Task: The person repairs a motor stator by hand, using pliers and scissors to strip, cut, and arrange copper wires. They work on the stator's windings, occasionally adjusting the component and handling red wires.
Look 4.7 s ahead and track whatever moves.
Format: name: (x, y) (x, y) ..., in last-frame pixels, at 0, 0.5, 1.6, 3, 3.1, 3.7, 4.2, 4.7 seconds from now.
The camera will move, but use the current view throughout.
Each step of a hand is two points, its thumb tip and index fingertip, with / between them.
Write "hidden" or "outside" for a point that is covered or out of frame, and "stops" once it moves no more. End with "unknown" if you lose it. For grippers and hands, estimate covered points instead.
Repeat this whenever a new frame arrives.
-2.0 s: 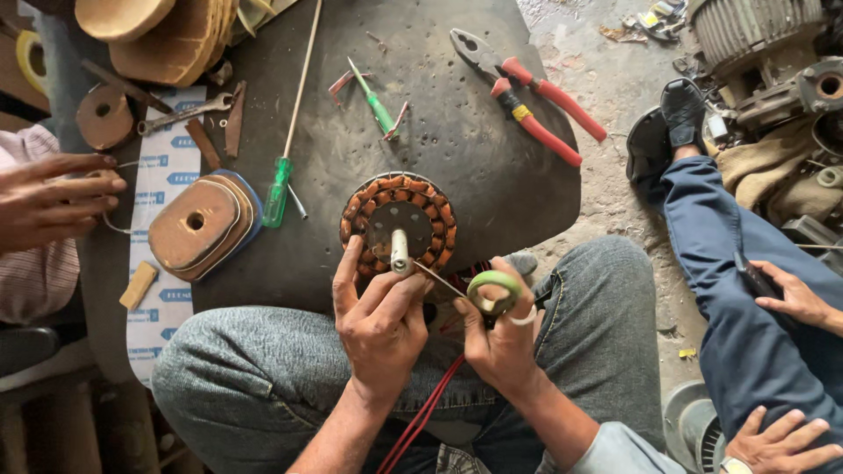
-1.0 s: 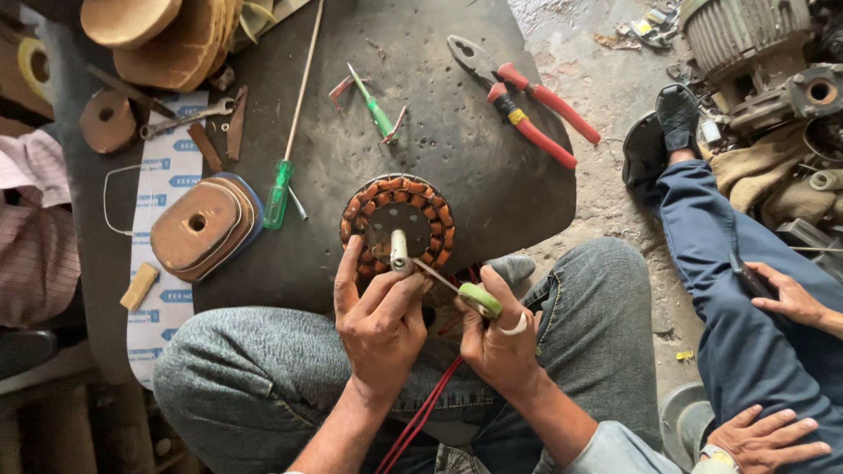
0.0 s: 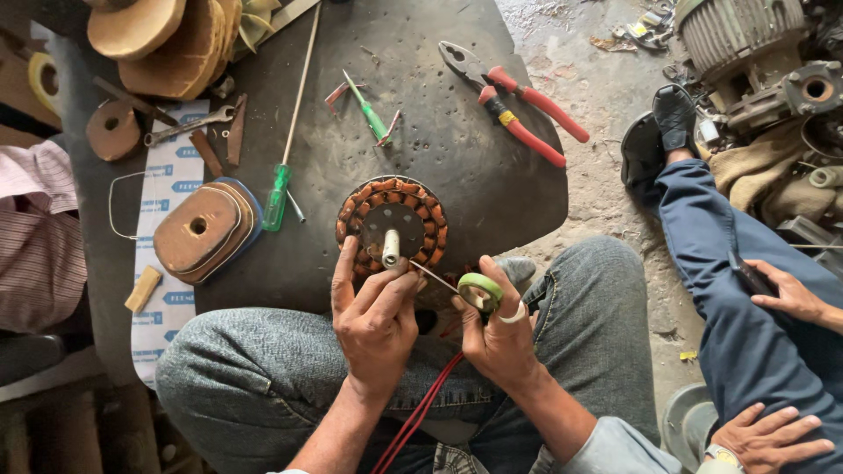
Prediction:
green-handled scissors: (469, 294) (477, 291) (483, 295) (456, 300) (455, 299) (501, 282) (488, 110) (455, 109)
left hand: (411, 279)/(414, 271) (409, 281)/(411, 274) (417, 286)/(407, 271) (404, 289)/(412, 285) (402, 291)/(412, 285) (414, 300)/(410, 301) (451, 342)/(447, 338) (440, 336)/(431, 327)
right hand: (458, 300)/(486, 262) (465, 304)/(495, 254) (468, 300)/(491, 288) (460, 305)/(472, 274) (459, 305)/(472, 275) (483, 282)/(506, 265) (507, 131)/(485, 89) (438, 280)/(432, 261)

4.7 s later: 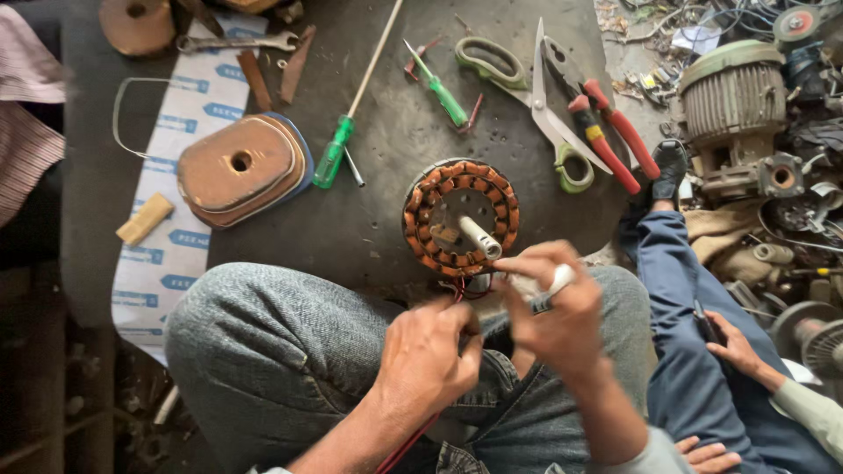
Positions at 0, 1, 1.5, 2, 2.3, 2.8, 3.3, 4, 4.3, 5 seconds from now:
round motor stator with copper windings: (461, 217) (474, 222) (483, 218) (483, 218) (483, 218) (483, 218) (483, 218) (483, 218) (483, 218) (488, 223)
left hand: (478, 338)/(469, 327) (481, 309)/(471, 303) (462, 298)/(454, 294) (466, 296)/(462, 291) (470, 297)/(466, 291) (469, 296)/(465, 291) (473, 297)/(467, 290) (485, 304)/(474, 287) (484, 287)/(472, 262) (481, 276)/(482, 259)
right hand: (497, 282)/(503, 262) (509, 260)/(517, 254) (532, 270)/(542, 253) (502, 281)/(522, 262) (505, 285)/(515, 282) (500, 299)/(501, 296) (518, 310)/(515, 303) (500, 319)/(499, 315) (517, 300)/(524, 285) (504, 302)/(503, 300)

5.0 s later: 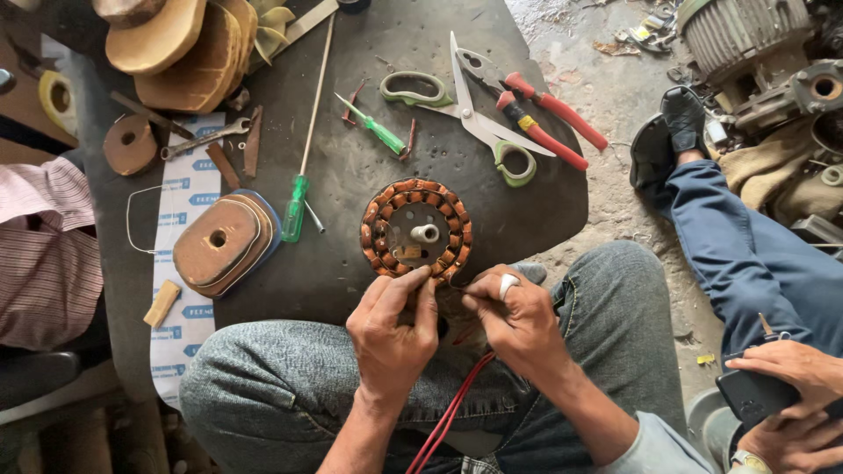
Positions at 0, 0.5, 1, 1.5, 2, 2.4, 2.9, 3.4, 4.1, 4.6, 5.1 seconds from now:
round motor stator with copper windings: (416, 232) (414, 229) (411, 230) (399, 229) (390, 231) (386, 233) (391, 236) (407, 233) stops
left hand: (430, 280)/(423, 265) (430, 278)/(426, 267) (412, 257)/(405, 251) (402, 255)/(398, 251) (399, 254)/(393, 250) (400, 253)/(392, 248) (408, 249)/(402, 244) (375, 245)/(374, 236) (386, 273)/(390, 252) (412, 272)/(405, 260) (360, 271)/(362, 227)
right hand: (471, 300)/(470, 298) (466, 240)/(455, 216) (458, 234)/(452, 226) (455, 224)/(445, 224) (437, 226)/(425, 220) (458, 220)/(453, 219) (458, 319)/(462, 287) (447, 306)/(474, 250) stops

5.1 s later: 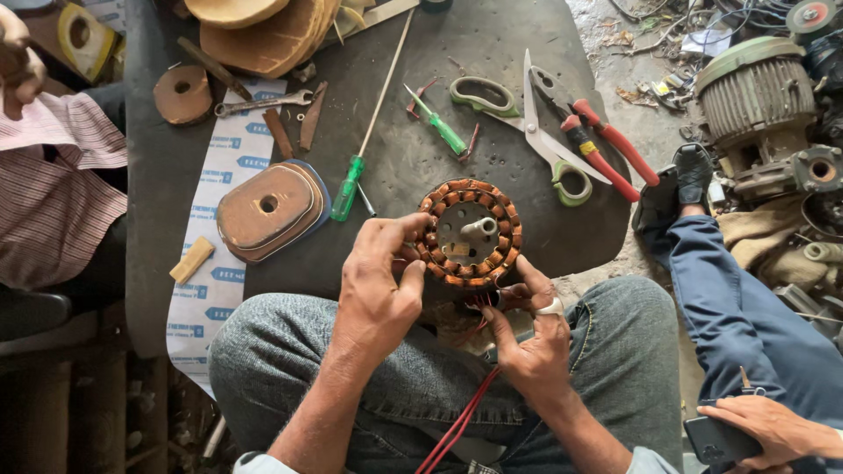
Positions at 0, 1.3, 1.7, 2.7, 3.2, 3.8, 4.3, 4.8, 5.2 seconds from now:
green-handled scissors: (532, 129) (532, 129) (532, 129) (532, 129) (532, 129) (532, 129) (528, 128) (593, 290) (560, 289)
left hand: (415, 263)/(426, 219) (433, 284)/(416, 219) (459, 293)/(410, 218) (460, 284)/(417, 212) (460, 284)/(418, 211) (456, 286)/(420, 209) (472, 302)/(421, 213) (510, 310)/(416, 209) (500, 281)/(437, 200)
right hand: (485, 311)/(521, 258) (494, 288)/(526, 242) (491, 286)/(520, 241) (516, 285)/(520, 279) (515, 283)/(525, 269) (557, 261)/(566, 245) (534, 144)/(533, 105) (558, 292)/(589, 260) (525, 291)/(581, 251)

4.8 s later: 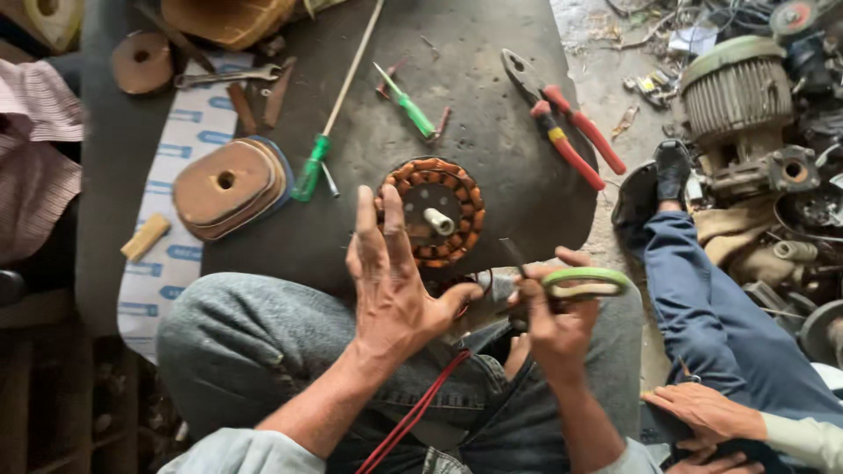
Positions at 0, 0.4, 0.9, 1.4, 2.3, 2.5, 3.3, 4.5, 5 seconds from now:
green-handled scissors: (560, 280) (529, 279) (526, 282) (526, 279) (532, 266) (562, 148) hidden (476, 139) (476, 139)
round motor stator with copper windings: (429, 212) (429, 218) (435, 215) (434, 213) (427, 218) (426, 220) (429, 233) stops
long red twin lead wire: (416, 411) (416, 411) (416, 411) (416, 411) (416, 411) (416, 411) outside (466, 400) (455, 386)
left hand: (477, 296)/(384, 191) (469, 268)/(405, 183) (465, 257)/(405, 180) (462, 256)/(396, 178) (468, 256)/(389, 180) (467, 265)/(380, 182) (236, 447)/(225, 448) (478, 466)/(449, 415) (440, 359)/(443, 346)
right hand: (527, 281)/(558, 251) (496, 281)/(551, 242) (492, 277)/(547, 247) (491, 273)/(551, 244) (513, 264)/(566, 234) (544, 184)/(577, 118) (423, 409)/(408, 387) (456, 359)/(433, 332) (439, 391)/(434, 385)

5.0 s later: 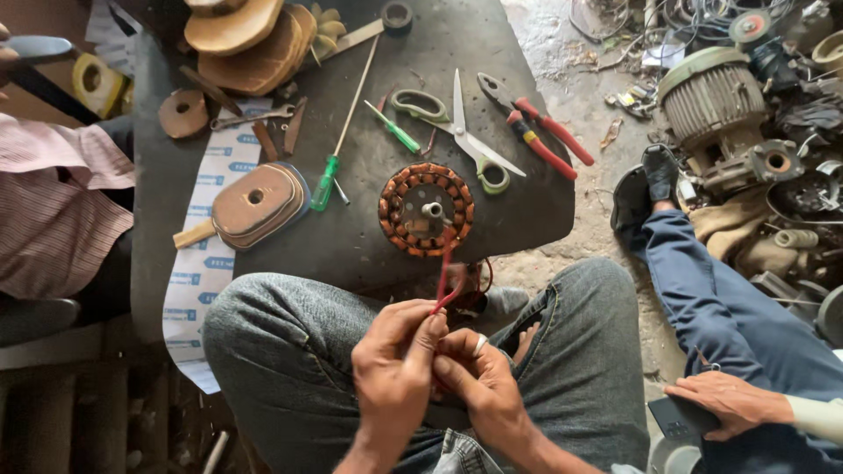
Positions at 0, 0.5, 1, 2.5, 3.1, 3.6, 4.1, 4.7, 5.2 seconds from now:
long red twin lead wire: (439, 311) (476, 351) (476, 341) (473, 346) (474, 286) (465, 283) (465, 283) (492, 300) (469, 351)
left hand: (435, 316)/(437, 307) (369, 325)/(366, 305) (407, 305)/(400, 291) (417, 323)/(420, 290) (427, 327)/(431, 304) (420, 334)/(427, 312) (422, 337)/(434, 317) (436, 336)/(445, 317) (420, 315)/(425, 287)
right hand: (441, 357)/(436, 354) (555, 301)/(552, 274) (556, 284)/(544, 256) (504, 292)/(489, 262) (532, 297)/(515, 275) (528, 304)/(506, 284) (521, 308)/(502, 281) (514, 298)/(499, 271) (511, 313)/(496, 285)

